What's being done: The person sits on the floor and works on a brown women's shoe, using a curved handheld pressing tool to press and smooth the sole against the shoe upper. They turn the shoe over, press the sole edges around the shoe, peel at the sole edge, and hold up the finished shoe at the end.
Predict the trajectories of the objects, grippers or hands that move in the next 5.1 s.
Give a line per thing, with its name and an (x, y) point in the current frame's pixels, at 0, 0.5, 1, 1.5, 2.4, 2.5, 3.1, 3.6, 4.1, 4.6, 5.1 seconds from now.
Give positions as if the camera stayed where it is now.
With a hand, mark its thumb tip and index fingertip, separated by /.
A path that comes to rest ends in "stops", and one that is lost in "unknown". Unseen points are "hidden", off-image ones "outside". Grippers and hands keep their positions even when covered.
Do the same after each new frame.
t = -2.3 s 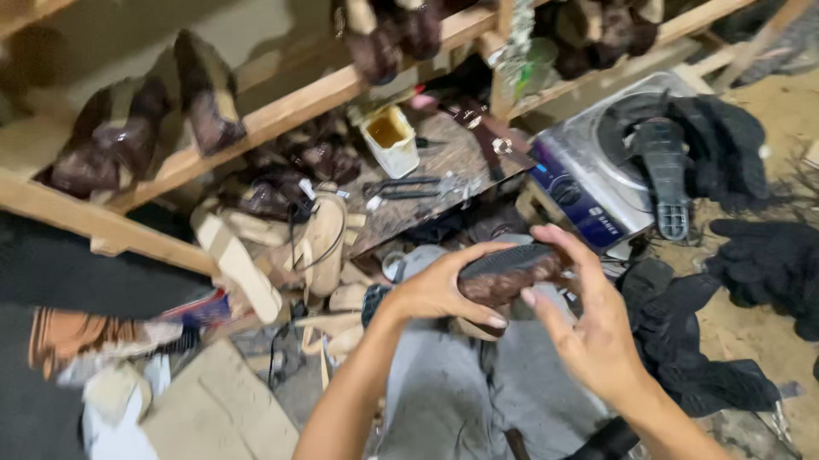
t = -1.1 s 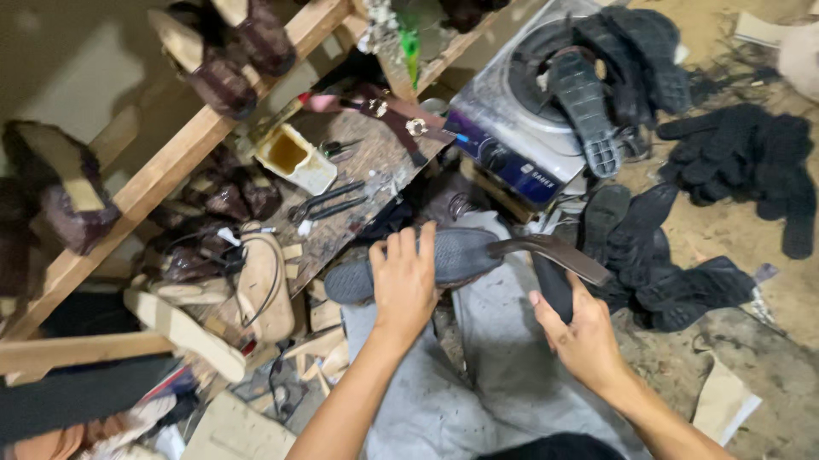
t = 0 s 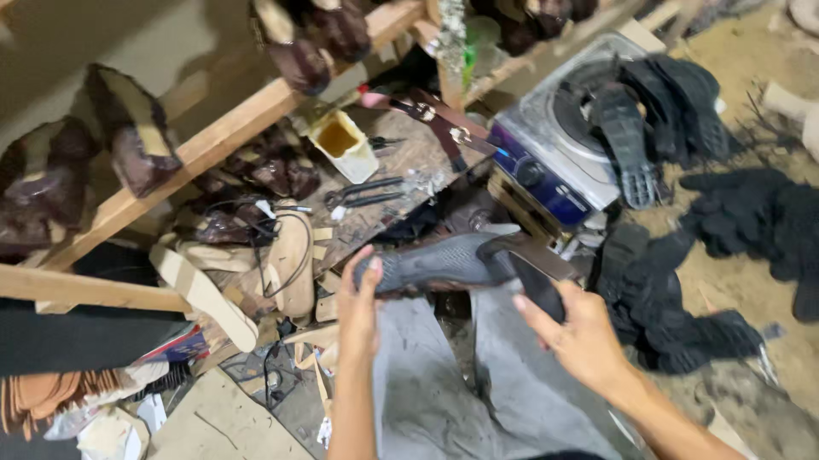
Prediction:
curved metal hammer with black handle: (535, 262) (561, 283) (548, 330) (457, 299) (585, 310) (522, 281) (576, 333) (553, 264) (572, 253) (464, 284) (442, 294)
left hand: (377, 261)/(366, 243) (380, 271)/(374, 258) (385, 273)/(375, 261) (380, 267)/(372, 255) (379, 276)/(371, 264) (380, 277)/(371, 264) (379, 280)/(370, 268) (376, 277)/(367, 264) (414, 304)/(369, 262) stops
right hand: (525, 306)/(530, 291) (515, 311)/(518, 314) (510, 350)/(510, 327) (444, 321)/(445, 291) (522, 317)/(521, 312) (512, 317)/(522, 324) (549, 340)/(547, 322) (538, 309)/(542, 307) (561, 305)/(569, 301) (480, 316)/(478, 297) (445, 315)/(447, 297)

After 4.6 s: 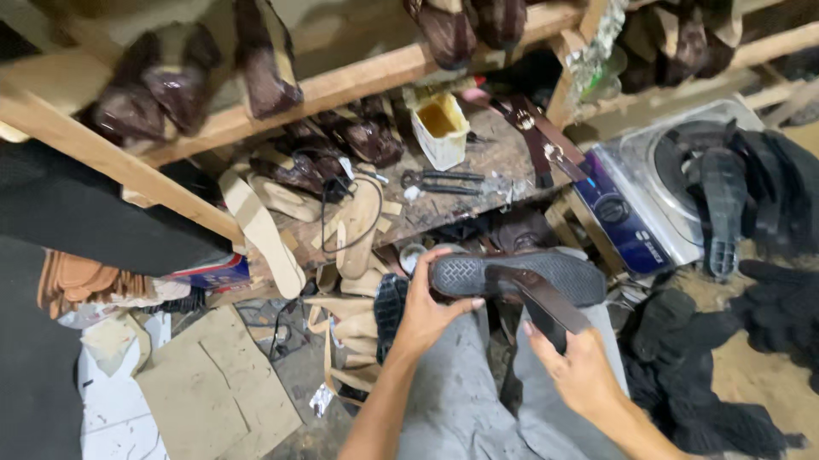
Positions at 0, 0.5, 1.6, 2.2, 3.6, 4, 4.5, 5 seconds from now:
brown buckled shoe with black sole: (518, 276) (513, 275) (515, 284) (521, 322) (544, 303) (530, 317) (414, 298) (371, 305)
curved metal hammer with black handle: (540, 300) (527, 302) (554, 378) outside stops
left hand: (476, 301)/(445, 250) (477, 302)/(447, 253) (471, 311)/(443, 260) (540, 364)/(507, 282) (551, 354)/(537, 258) (562, 374)/(526, 277) (416, 357)/(385, 250) (298, 305)/(350, 279)
right hand: (538, 338)/(538, 319) (511, 325)/(513, 308) (553, 384)/(548, 370) (598, 338)/(602, 321) (541, 367)/(568, 285) (526, 372)/(559, 297) (444, 331)/(438, 273) (407, 339)/(399, 284)

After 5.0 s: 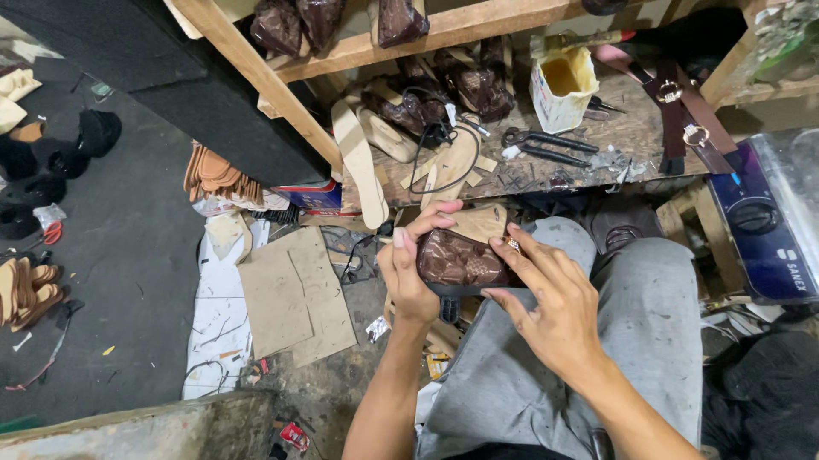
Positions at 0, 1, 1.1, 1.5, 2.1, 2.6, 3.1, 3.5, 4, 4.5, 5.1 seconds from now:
brown buckled shoe with black sole: (465, 253) (573, 295) (580, 297) (587, 285) (581, 280) (595, 281) (600, 282) (597, 292) (548, 335) stops
left hand: (399, 235)/(450, 224) (518, 299)/(561, 284) (516, 276)/(581, 276) (513, 262)/(560, 253) (496, 255)/(532, 234) (504, 265)/(511, 232) (514, 267)/(509, 231) (508, 265)/(515, 227) (455, 237)/(495, 227) (449, 241)/(487, 239) (460, 241)/(493, 233)
right hand: (490, 296)/(497, 240) (581, 355)/(620, 293) (592, 357)/(631, 295) (622, 369)/(662, 303) (658, 374)/(672, 297) (714, 319)/(683, 284) (712, 315)/(670, 286) (687, 361)/(662, 302) (581, 409)/(569, 384) (588, 406)/(572, 390) (593, 413)/(577, 394)

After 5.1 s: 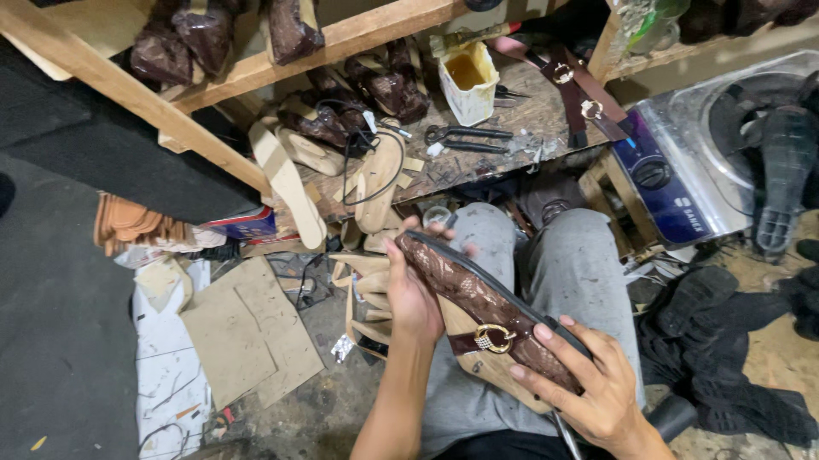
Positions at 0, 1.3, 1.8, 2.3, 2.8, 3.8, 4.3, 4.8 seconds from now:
brown buckled shoe with black sole: (489, 319) (534, 402) (546, 382) (548, 368) (550, 357) (541, 302) (532, 284) (470, 210)
curved metal hammer with black handle: (569, 438) (661, 438) (667, 397) (667, 353) (658, 312) (677, 285) (796, 286) hidden
left hand: (391, 241)/(421, 228) (537, 366)/(531, 332) (552, 364)/(545, 336) (564, 357)/(552, 335) (569, 357)/(556, 329) (556, 358)/(532, 236) (564, 319)/(548, 252) (519, 230)/(469, 154)
right hand: (541, 378)/(522, 364) (625, 436)/(610, 419) (630, 401)/(620, 385) (626, 372)/(618, 353) (616, 337)/(609, 328) (678, 304)/(648, 279) (628, 311)/(619, 273) (568, 367)/(560, 342)

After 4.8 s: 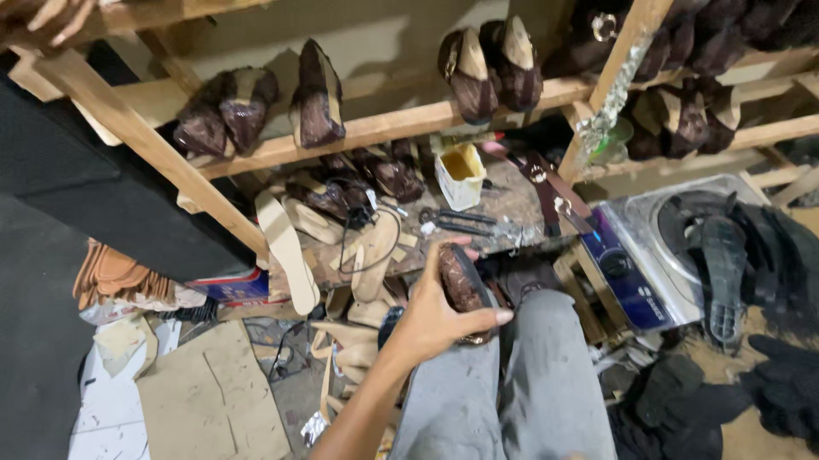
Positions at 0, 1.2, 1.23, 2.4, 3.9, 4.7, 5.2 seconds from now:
brown buckled shoe with black sole: (465, 291) (418, 87) (418, 83) (427, 76) hidden hidden hidden
curved metal hammer with black handle: hidden hidden hidden hidden outside (646, 417) (590, 349)
brown soleless shoe with tan strip: (316, 96) (316, 96) (316, 96) (319, 64) (517, 372) (520, 384) (520, 387)
left hand: (509, 313)/(465, 242) (430, 83)/(396, 65) (435, 75)/(396, 63) (353, 67)/(282, 23) (517, 326)/(513, 309) (526, 324)/(528, 316) (529, 355)/(526, 315)
right hand: (551, 455)/(543, 427) (539, 333)/(538, 289) (537, 332)/(536, 288) (528, 322)/(519, 313) outside (612, 427)/(601, 428) (571, 386)/(576, 398)

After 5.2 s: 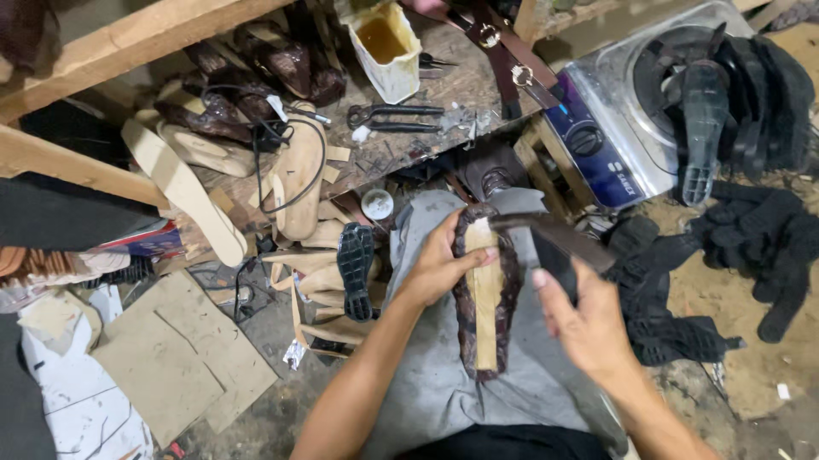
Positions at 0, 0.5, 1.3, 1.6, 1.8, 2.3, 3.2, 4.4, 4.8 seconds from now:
curved metal hammer with black handle: (557, 240) (599, 223) (552, 133) (520, 169) (557, 183) (496, 287) (529, 424) (569, 346) (552, 317)
brown soleless shoe with tan strip: (485, 291) (486, 295) (485, 299) (484, 300) (484, 298) (482, 303) (472, 295) (383, 239) (379, 240)
left hand: (492, 256)/(486, 212) (496, 254)/(485, 216) (496, 259)/(486, 216) (497, 256)/(481, 211) (498, 255)/(483, 211) (426, 198)/(499, 205) (469, 249)/(456, 215) (312, 238)/(296, 234) (303, 236)/(293, 233)
right hand: (538, 284)/(544, 293) (567, 245)/(562, 243) (561, 187)/(563, 218) (536, 222)/(557, 244) (541, 227)/(545, 243) (520, 321)/(532, 286) (547, 436)/(549, 402) (521, 359)/(520, 324) (517, 332)/(519, 315)

